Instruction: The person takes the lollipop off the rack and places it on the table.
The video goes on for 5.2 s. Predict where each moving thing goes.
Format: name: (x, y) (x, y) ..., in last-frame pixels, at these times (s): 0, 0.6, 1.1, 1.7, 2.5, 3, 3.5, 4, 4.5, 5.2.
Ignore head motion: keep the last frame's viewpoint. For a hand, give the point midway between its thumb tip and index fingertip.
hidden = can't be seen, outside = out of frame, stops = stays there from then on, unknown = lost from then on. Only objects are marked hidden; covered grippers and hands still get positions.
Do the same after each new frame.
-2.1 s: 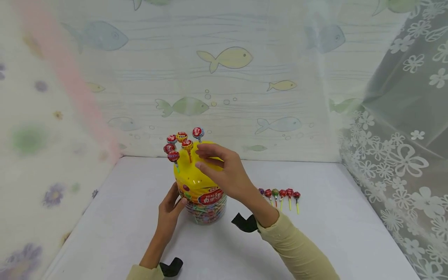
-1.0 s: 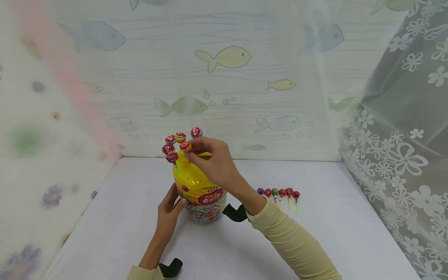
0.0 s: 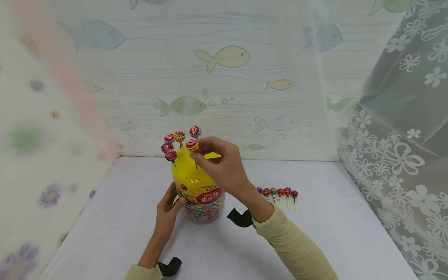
yellow and red lollipop with orange stick: (193, 146) (221, 155) (248, 166) (266, 181) (272, 197) (272, 202) (267, 203) stops
right hand: (192, 151) (219, 159) (244, 169) (262, 185) (269, 199) (270, 206) (265, 207) (266, 210) (267, 207) (254, 190)

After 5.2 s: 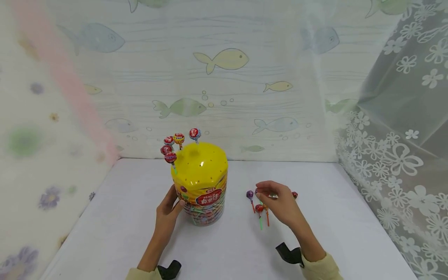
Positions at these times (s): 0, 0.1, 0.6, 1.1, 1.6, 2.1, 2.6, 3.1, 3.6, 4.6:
blue and red lollipop with yellow stick: (195, 134) (195, 134) (195, 134) (195, 134) (195, 134) (195, 134) (196, 132) (199, 131) (211, 139) (243, 155)
right hand: (254, 191) (250, 187) (224, 162) (203, 145) (195, 142) (192, 142) (194, 139) (198, 139) (210, 146) (241, 162)

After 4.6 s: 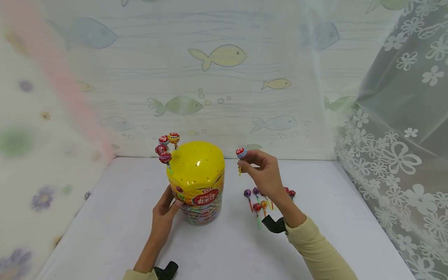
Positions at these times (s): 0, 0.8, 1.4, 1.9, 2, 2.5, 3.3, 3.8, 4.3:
blue and red lollipop with yellow stick: (241, 154) (254, 177) (263, 188) (272, 197) (274, 198) (273, 203) (271, 206) (271, 206) (269, 217)
right hand: (238, 161) (251, 184) (261, 195) (269, 201) (271, 202) (272, 208) (269, 210) (270, 210) (270, 205)

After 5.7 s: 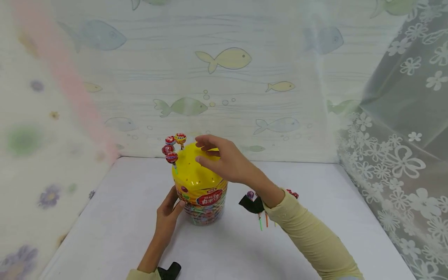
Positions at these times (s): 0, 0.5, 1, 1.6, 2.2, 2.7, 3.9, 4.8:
yellow and red lollipop with yellow stick: (181, 138) (181, 138) (180, 140) (182, 142) (182, 142) (186, 137) (232, 159) (263, 184)
left hand: (179, 192) (178, 192) (178, 192) (179, 198) (181, 209) (181, 204) (178, 196) (178, 197)
right hand: (195, 150) (186, 144) (178, 147) (179, 150) (182, 153) (186, 148) (229, 164) (260, 189)

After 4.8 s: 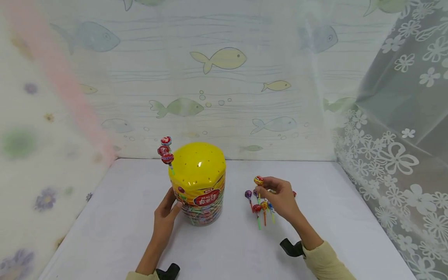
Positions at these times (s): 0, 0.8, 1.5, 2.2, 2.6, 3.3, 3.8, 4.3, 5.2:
yellow and red lollipop with yellow stick: (258, 181) (281, 197) (278, 202) (277, 204) (276, 205) (278, 210) stops
right hand: (255, 186) (279, 201) (278, 207) (276, 210) (278, 210) (262, 197) (230, 185) (191, 168) (164, 165)

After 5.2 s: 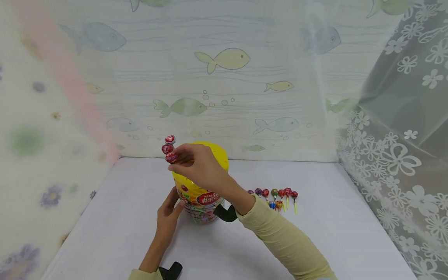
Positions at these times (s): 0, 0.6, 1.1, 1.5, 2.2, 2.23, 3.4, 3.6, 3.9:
pink lollipop with green stick: (171, 157) (171, 153) (180, 154) (197, 159) (221, 170) (222, 171) (255, 195) (259, 196) (266, 198)
right hand: (168, 164) (165, 159) (177, 160) (194, 163) (216, 172) (217, 173) (251, 199) (256, 201) (262, 202)

